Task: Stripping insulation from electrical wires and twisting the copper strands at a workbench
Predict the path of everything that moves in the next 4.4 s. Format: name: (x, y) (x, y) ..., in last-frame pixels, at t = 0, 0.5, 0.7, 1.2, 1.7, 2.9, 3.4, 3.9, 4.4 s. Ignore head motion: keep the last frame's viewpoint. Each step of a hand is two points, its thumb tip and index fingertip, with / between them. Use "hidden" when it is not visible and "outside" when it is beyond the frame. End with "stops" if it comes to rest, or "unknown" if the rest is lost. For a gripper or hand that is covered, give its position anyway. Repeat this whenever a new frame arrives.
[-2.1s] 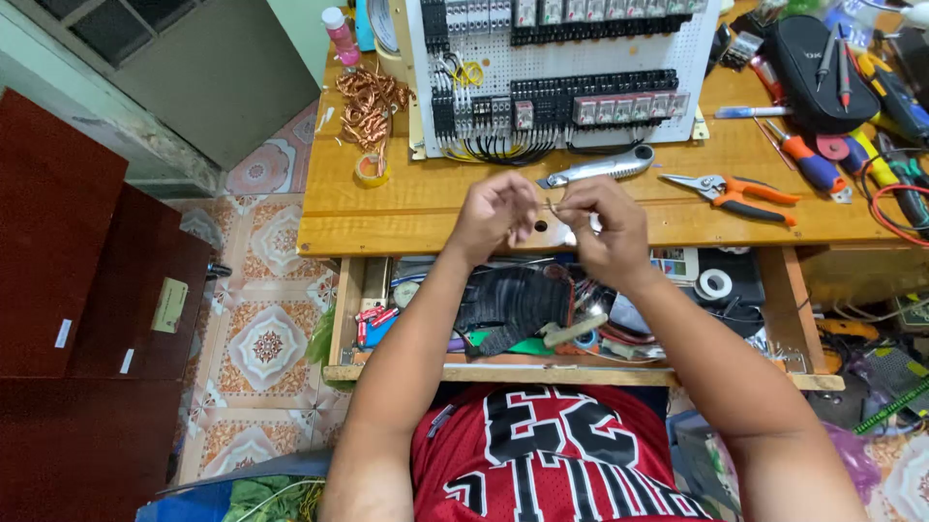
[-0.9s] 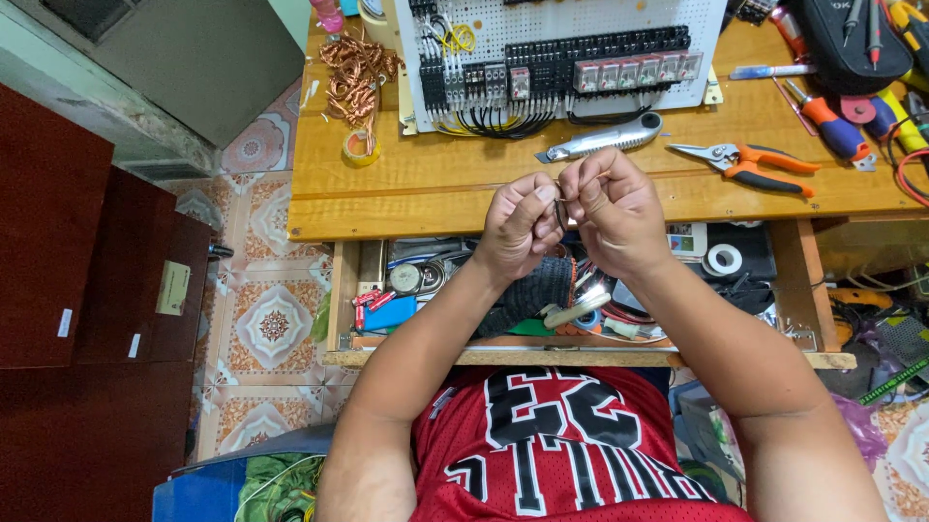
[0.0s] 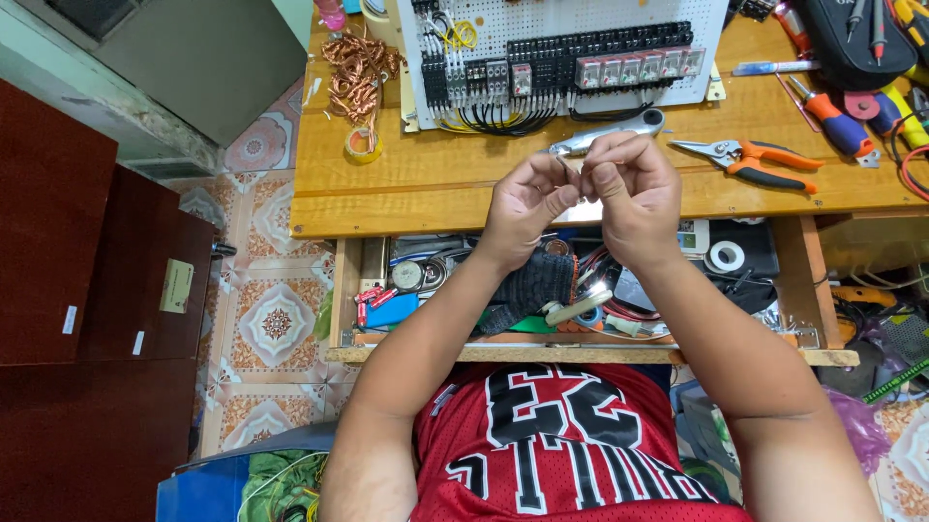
thin black wire with exposed copper strands: (578, 180) (588, 174) (590, 178) (591, 177) (591, 177) (555, 167) (555, 174) (562, 174) (575, 179)
left hand: (577, 190)/(571, 173) (578, 188)/(583, 182) (577, 193)/(583, 188) (577, 196)/(583, 190) (578, 191)/(588, 192) (557, 172)/(557, 163) (556, 180)/(556, 170) (544, 163)/(542, 174) (553, 172)/(547, 180)
right hand: (600, 159)/(601, 161) (618, 143)/(617, 146) (618, 138)/(618, 142) (616, 136)/(616, 143) (616, 137)/(616, 143) (555, 174)/(553, 160) (560, 180)/(553, 169) (567, 160)/(566, 170) (583, 153)/(582, 166)

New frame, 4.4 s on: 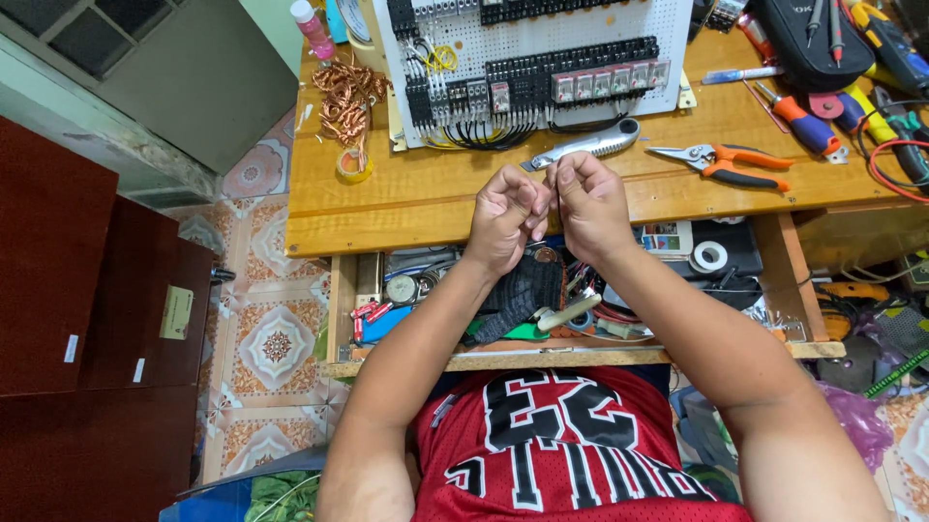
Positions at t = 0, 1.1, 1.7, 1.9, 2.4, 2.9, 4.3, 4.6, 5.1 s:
thin black wire with exposed copper strands: (553, 188) (528, 191) (530, 180) (532, 177) (537, 186) (537, 183) (500, 200) (497, 202) (470, 199)
silver utility knife: (585, 146) (585, 146) (585, 146) (585, 146) (585, 146) (585, 146) (573, 158) (572, 157) (550, 174)
left hand: (531, 183)/(527, 191) (487, 164)/(497, 170) (500, 168)/(505, 175) (503, 167)/(507, 175) (475, 165)/(500, 152) (533, 186)/(537, 175) (447, 181)/(440, 184) (442, 185)/(434, 186) (409, 185)/(400, 187)
right hand: (560, 164)/(560, 177) (539, 180)/(550, 146) (545, 173)/(534, 177) (546, 169)/(537, 174) (548, 171)/(542, 161) (544, 178)/(535, 169) (574, 168)/(577, 150) (581, 167)/(580, 145) (561, 195)/(556, 157)

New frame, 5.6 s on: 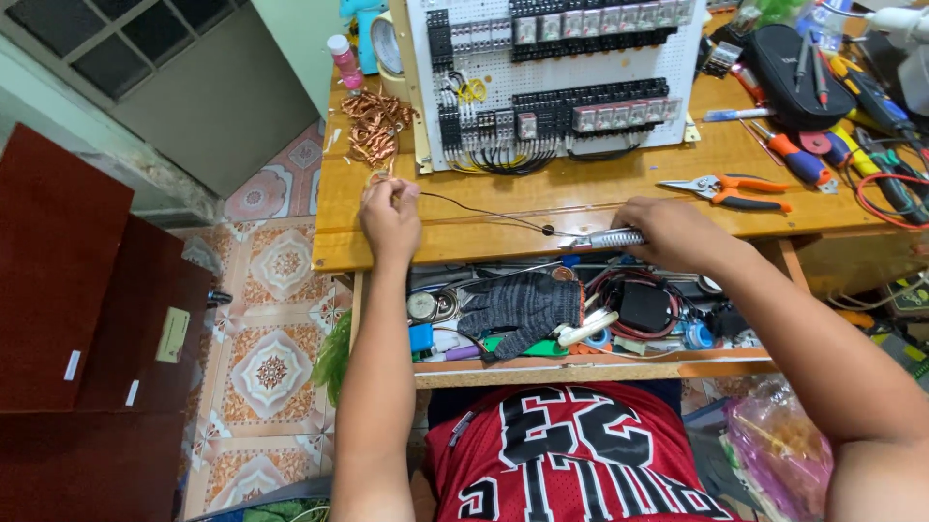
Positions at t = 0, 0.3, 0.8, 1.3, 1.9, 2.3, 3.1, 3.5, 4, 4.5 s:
thin black wire with exposed copper strands: (491, 213) (497, 206) (430, 165) (531, 184) (567, 219) (503, 212) (584, 220) (604, 218) (612, 216) (617, 217)
silver utility knife: (615, 238) (649, 237) hidden hidden (870, 3) (529, 187) (458, 219) (452, 217) stops
left hand: (415, 186)/(407, 191) (404, 182)/(403, 188) (350, 175)/(355, 180) (391, 172)/(394, 183) (441, 206)/(431, 209) (437, 207)/(430, 209) (434, 214)/(430, 215) (432, 222)/(429, 220) stops
right hand: (627, 251)/(621, 231) (671, 250)/(660, 229) unknown

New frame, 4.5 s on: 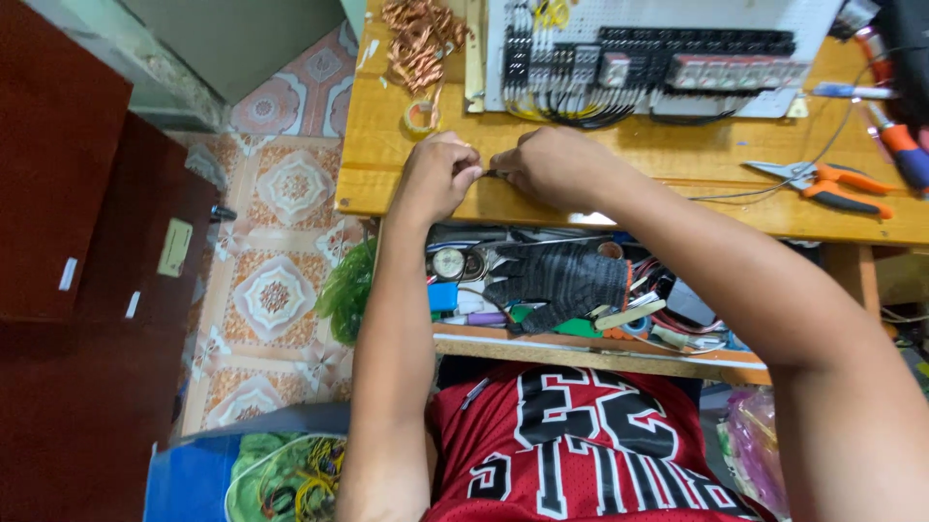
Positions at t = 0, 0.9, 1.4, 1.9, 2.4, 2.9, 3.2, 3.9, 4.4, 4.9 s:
thin black wire with exposed copper strands: (697, 199) (705, 202) (699, 202) (685, 204) (663, 192) (663, 192) (674, 193) (686, 194) (691, 193) (698, 193)

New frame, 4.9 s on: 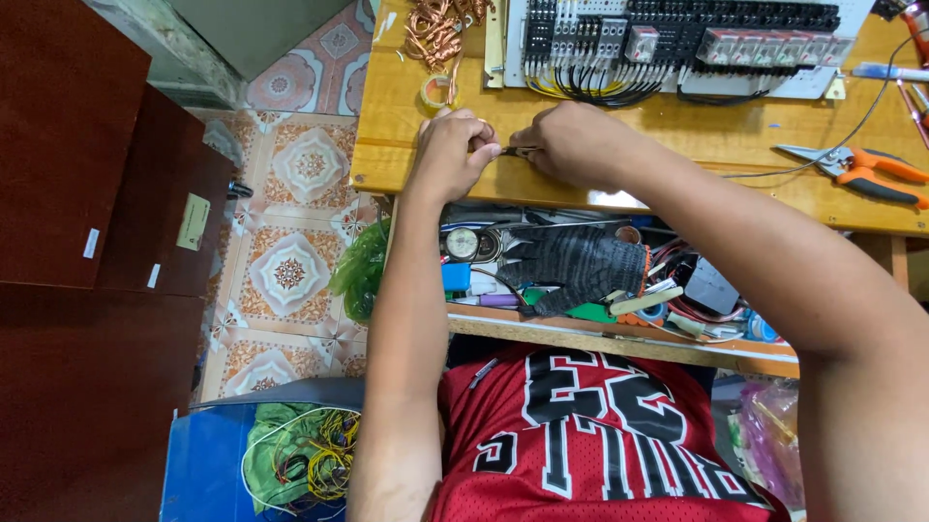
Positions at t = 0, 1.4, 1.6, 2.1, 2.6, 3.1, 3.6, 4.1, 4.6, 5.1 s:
thin black wire with exposed copper strands: (724, 175) (728, 176) (734, 176) (737, 174) (740, 173) (743, 174) (653, 175) (689, 192) (727, 237) (724, 245)
silver utility knife: (520, 151) (517, 151) (520, 152) (524, 150) (524, 149) (530, 151) (573, 169) (552, 273) (598, 290) (598, 290)
left hand: (495, 150)/(493, 148) (491, 143)/(491, 146) (492, 144)/(490, 147) (489, 143)/(490, 147) (480, 143)/(491, 146) (482, 141)/(491, 146) (504, 129)/(497, 130) (567, 157)/(564, 145) (593, 187)/(596, 169) (592, 166)/(584, 169)
right hand: (533, 154)/(521, 147) (528, 152)/(515, 144) (531, 154)/(515, 144) (537, 152)/(520, 144) (537, 151)/(521, 142) (546, 152)/(530, 146) (567, 204)/(552, 190) (543, 278)/(551, 262) (605, 184)/(608, 181) (617, 181)/(607, 200)

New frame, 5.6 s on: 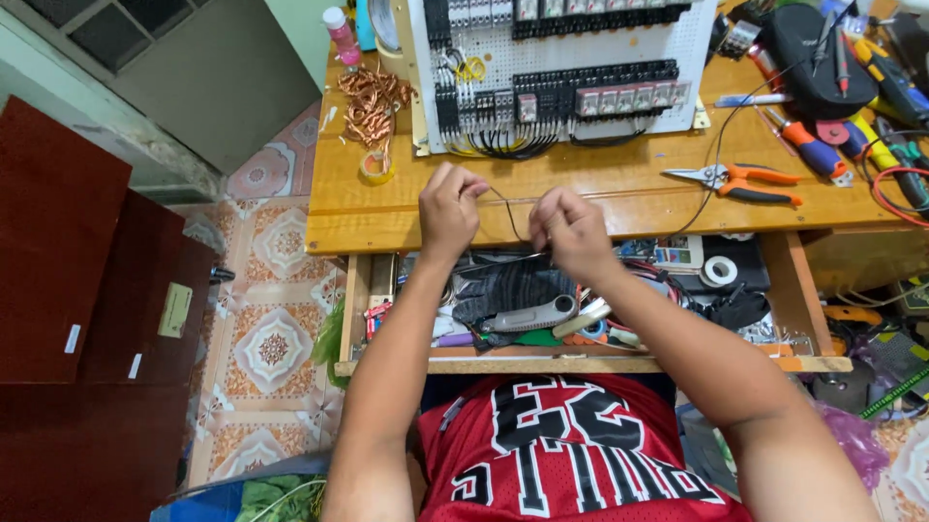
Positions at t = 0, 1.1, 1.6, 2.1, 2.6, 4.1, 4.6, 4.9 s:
thin black wire with exposed copper strands: (515, 232) (540, 219) (540, 202) (516, 214) (518, 222) (508, 200) (524, 178) (509, 188)
left hand: (488, 181)/(478, 189) (479, 193)/(472, 209) (474, 190)/(468, 205) (438, 181)/(448, 194) (464, 178)/(461, 196) (493, 204)/(494, 200) (463, 180)/(440, 152) (504, 201)/(502, 183)
right hand: (542, 199)/(539, 222) (537, 149)/(540, 168) (572, 131)/(573, 154) (577, 133)/(556, 155) (523, 177)/(523, 195) (522, 198)/(518, 190) (537, 176)/(533, 182) (525, 186)/(521, 195)

